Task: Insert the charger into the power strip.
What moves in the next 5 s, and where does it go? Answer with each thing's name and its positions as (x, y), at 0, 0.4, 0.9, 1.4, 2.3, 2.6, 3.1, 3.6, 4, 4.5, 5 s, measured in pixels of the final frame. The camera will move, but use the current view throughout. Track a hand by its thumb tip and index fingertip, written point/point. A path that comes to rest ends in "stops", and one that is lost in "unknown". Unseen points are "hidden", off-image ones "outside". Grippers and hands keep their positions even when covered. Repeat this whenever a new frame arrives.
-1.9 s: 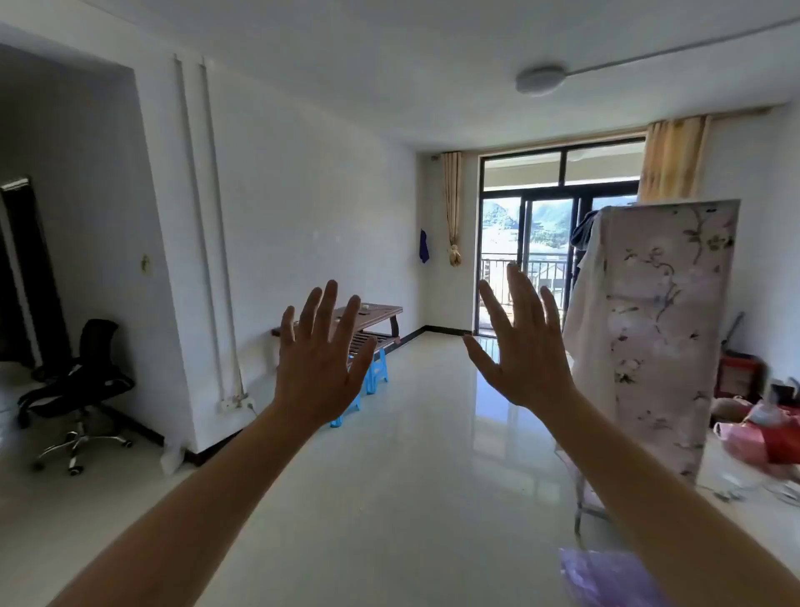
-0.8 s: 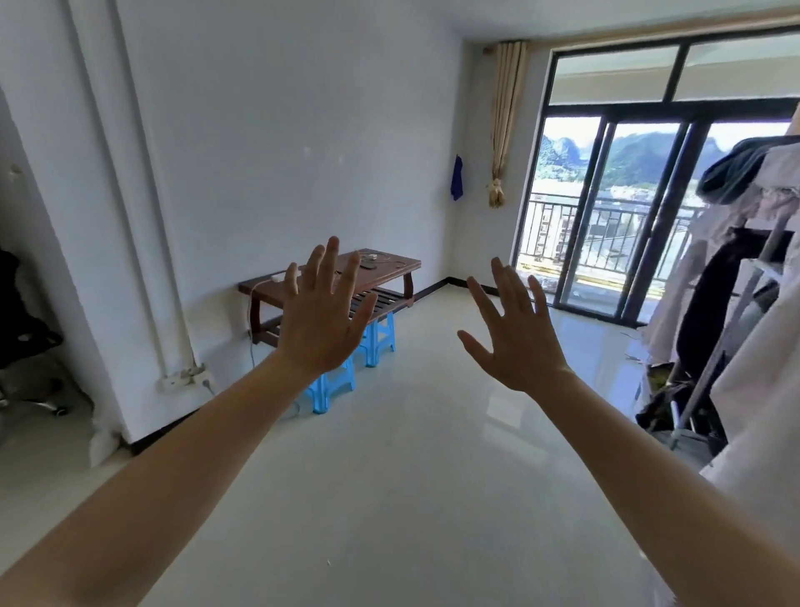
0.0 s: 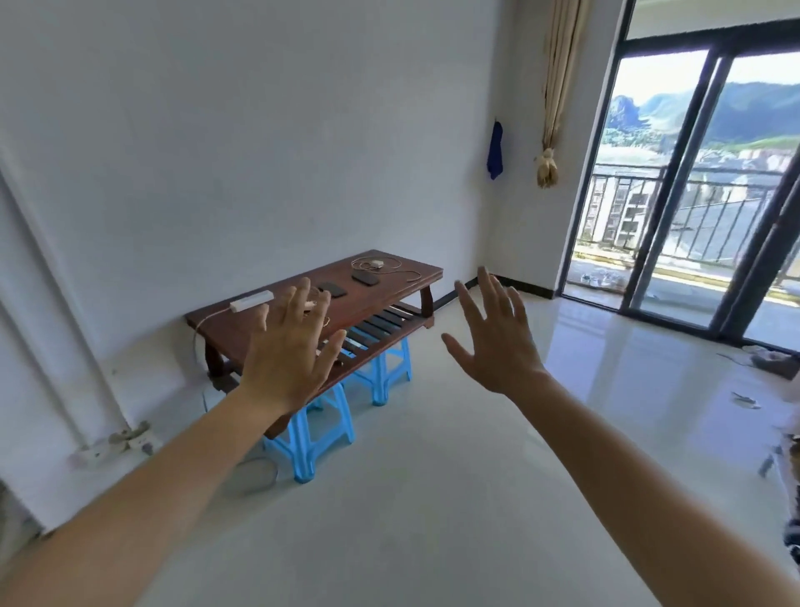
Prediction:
small white charger: hidden hidden hidden (308, 307) (308, 307) (302, 304) (268, 290) (251, 294) stops
left hand: (341, 330)/(324, 298) (354, 263)/(340, 252) (368, 250)/(353, 246) (298, 268)/(282, 264) (276, 301)/(265, 305) (275, 313)/(266, 316) (250, 303)/(234, 304) (249, 311)/(236, 307) stops
right hand: (446, 336)/(462, 284) (409, 289)/(409, 261) (404, 255)/(406, 237) (332, 260)/(327, 246) (305, 300)/(298, 297) (303, 301)/(298, 301) (270, 290)/(268, 288) (255, 293)/(250, 292) (249, 288)/(247, 294) (242, 287)/(245, 291) (239, 290)/(240, 292)

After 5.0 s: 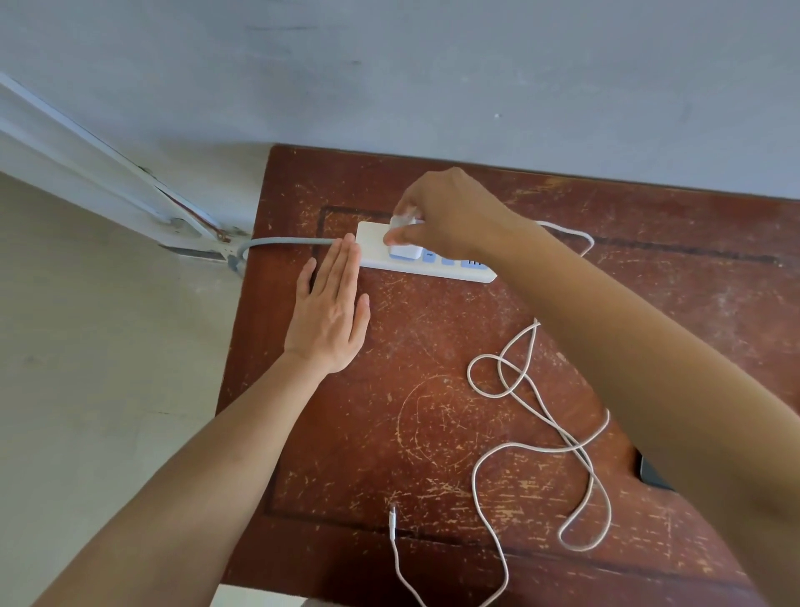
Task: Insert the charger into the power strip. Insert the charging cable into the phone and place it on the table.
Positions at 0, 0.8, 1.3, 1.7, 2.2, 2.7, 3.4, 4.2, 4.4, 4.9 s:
white charging cable: (531, 400) (533, 404) (544, 422) (544, 422) (556, 428) (547, 416) (557, 427) (662, 569) outside outside
black smartphone: (652, 473) (652, 473) (652, 473) (652, 473) (652, 473) (733, 452) outside outside outside outside
left hand: (365, 292)/(353, 248) (361, 299)/(355, 248) (375, 348)/(353, 308) (418, 513)/(379, 466) (457, 456)/(455, 405) (461, 423)/(447, 391) (492, 408)/(495, 391) (706, 544)/(711, 538) (778, 606)/(768, 602) outside
right hand: (385, 234)/(399, 220) (383, 244)/(389, 233) (490, 284)/(542, 217) (567, 431)/(642, 398) (652, 441)/(728, 430) (645, 408)/(739, 414) outside/(747, 402) outside outside outside

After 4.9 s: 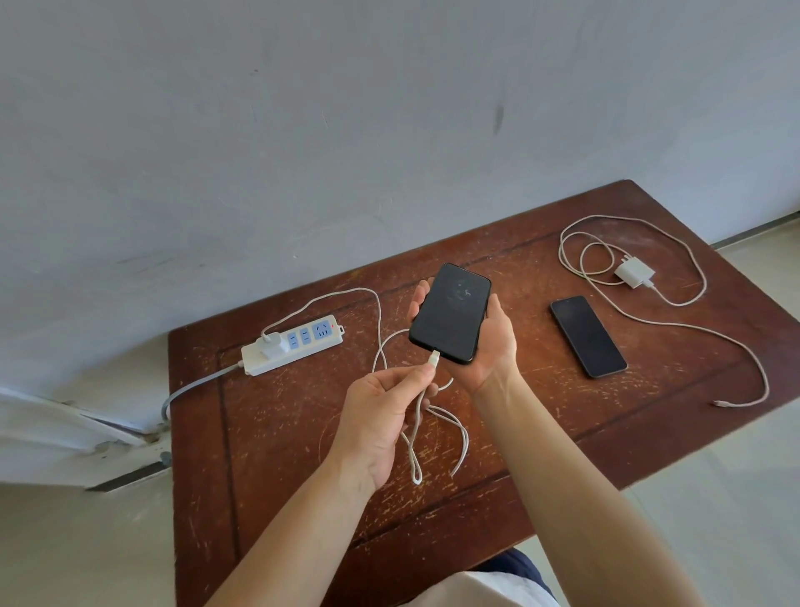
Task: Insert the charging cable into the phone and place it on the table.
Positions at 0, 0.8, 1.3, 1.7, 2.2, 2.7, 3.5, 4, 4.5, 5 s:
white charging cable: (419, 403) (411, 405) (413, 402) (413, 402) (413, 405) (393, 392) stops
black smartphone: (450, 313) (448, 307) (434, 308) (432, 308) (432, 310) (426, 314) (348, 410) (338, 425) stops
left hand: (434, 365)/(441, 374) (427, 368)/(432, 375) (422, 368)/(428, 377) (418, 371)/(424, 381) (415, 368)/(423, 377) (381, 350)/(401, 349) (320, 452)/(333, 439) (312, 469)/(314, 458) (314, 469)/(317, 465) (311, 447)/(305, 444)
right hand: (486, 288)/(433, 277) (491, 276)/(428, 277) (474, 276)/(407, 276) (468, 274)/(405, 278) (466, 277)/(410, 280) (465, 281)/(406, 290) (387, 400)/(382, 412) (391, 446)/(391, 428) (390, 443)/(391, 437) (403, 422)/(418, 408)

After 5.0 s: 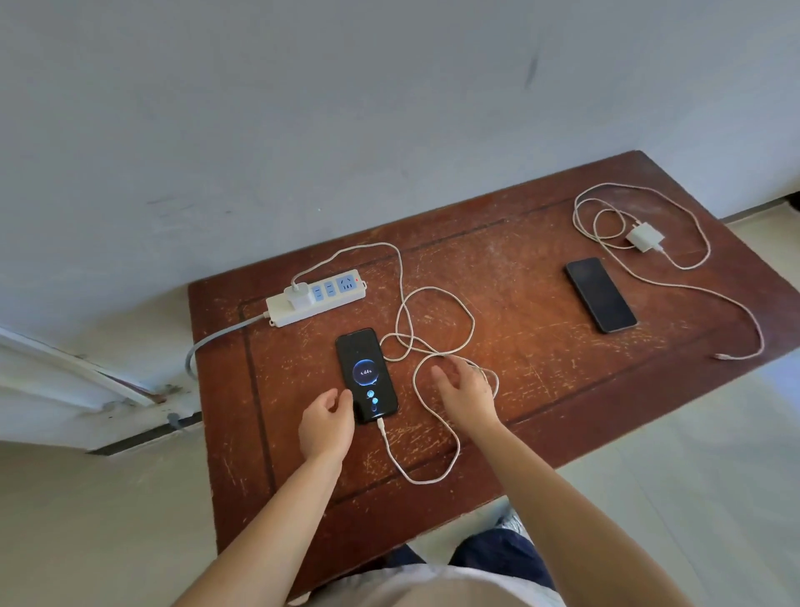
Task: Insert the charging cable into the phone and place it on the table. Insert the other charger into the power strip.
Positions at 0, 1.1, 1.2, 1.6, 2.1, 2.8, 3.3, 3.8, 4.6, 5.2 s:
large white charger: (645, 237) (645, 237) (645, 237) (639, 233) (642, 231) (434, 289) (360, 285) (358, 278) (351, 281) (349, 282)
white charging cable: (604, 242) (604, 242) (604, 242) (604, 242) (709, 227) (634, 242) (572, 236) (574, 231) (551, 221) (561, 224)
left hand: (345, 389)/(336, 389) (599, 284)/(566, 262) (583, 270)/(557, 249) (559, 284)/(538, 271) (538, 322)/(542, 308) (363, 374)/(336, 336) (322, 334)/(294, 303) (328, 343)/(311, 308) (325, 346)/(310, 304) (313, 342)/(307, 307)
right hand: (435, 366)/(446, 355) (672, 271)/(686, 250) (662, 252)/(682, 227) (638, 239)/(649, 218) (640, 248)/(655, 212) (439, 310)/(439, 278) (377, 289)/(364, 272) (372, 275)/(349, 267) (353, 285)/(335, 270) (350, 294)/(334, 266)

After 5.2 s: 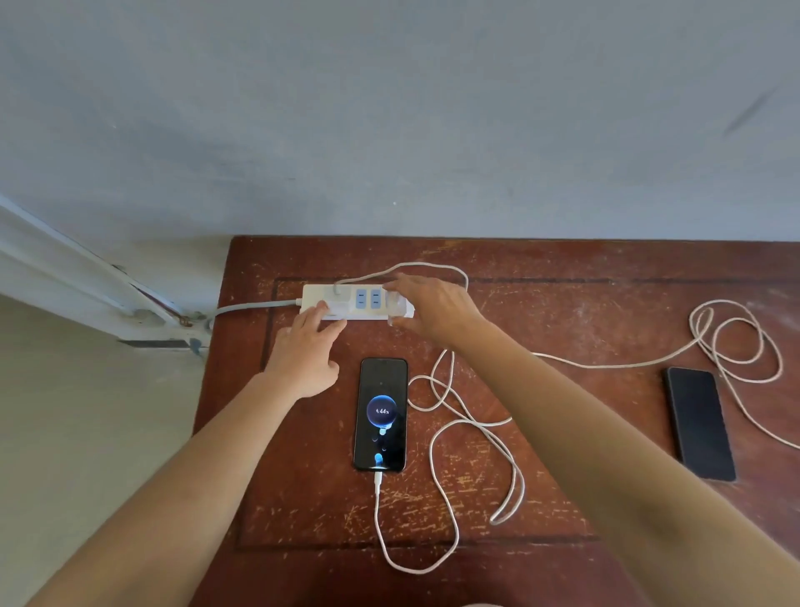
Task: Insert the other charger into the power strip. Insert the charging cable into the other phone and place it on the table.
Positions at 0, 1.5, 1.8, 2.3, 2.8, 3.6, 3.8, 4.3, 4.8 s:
white charging cable: (700, 340) (739, 357) (739, 357) (739, 357) (712, 354) outside outside outside outside
black smartphone: (699, 423) (702, 418) (728, 438) (718, 456) (692, 454) (682, 389) (690, 383) (701, 385) (707, 391)
left hand: (337, 356)/(343, 312) (617, 456)/(609, 417) (741, 428)/(666, 414) outside/(752, 459) (768, 410)/(722, 442) (682, 341)/(761, 370) (693, 335)/(766, 357) (712, 336)/(776, 353) (728, 342)/(782, 361)
right hand: (395, 321)/(388, 280) (703, 460)/(731, 451) (765, 481)/(718, 471) (786, 524)/(766, 500) outside outside outside/(799, 525) outside outside

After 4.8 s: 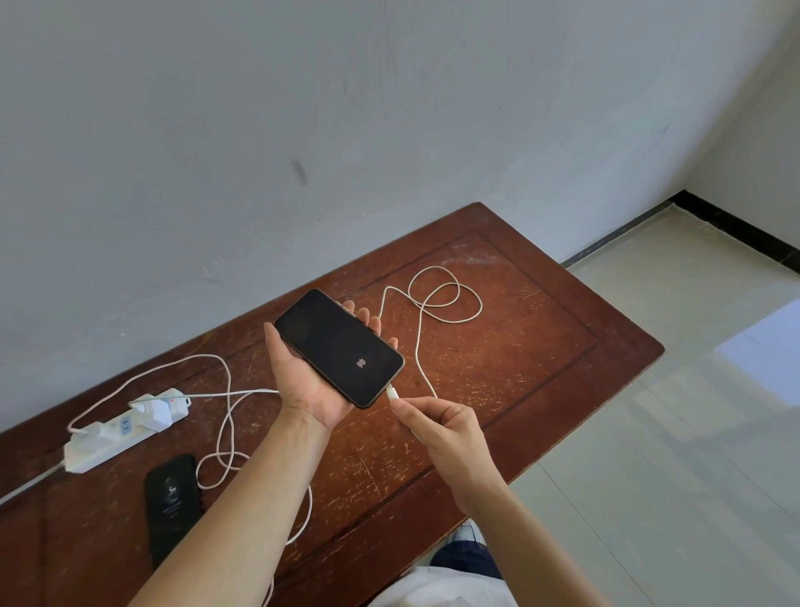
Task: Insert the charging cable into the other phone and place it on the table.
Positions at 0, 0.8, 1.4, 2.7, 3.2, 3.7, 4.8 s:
black smartphone: (339, 348) (356, 346) (359, 354) (359, 350) (368, 372) (425, 386) (433, 379)
left hand: (280, 317)/(351, 306) (302, 303)/(374, 306) (306, 307)/(380, 315) (304, 306)/(378, 315) (332, 348)/(369, 347) (398, 368)/(415, 378) (398, 361)/(406, 380)
right hand: (395, 398)/(386, 405) (404, 399)/(395, 402) (424, 389)/(411, 397) (432, 380)/(415, 389) (433, 434)/(439, 428) (513, 397)/(510, 396) (520, 399)/(519, 387)

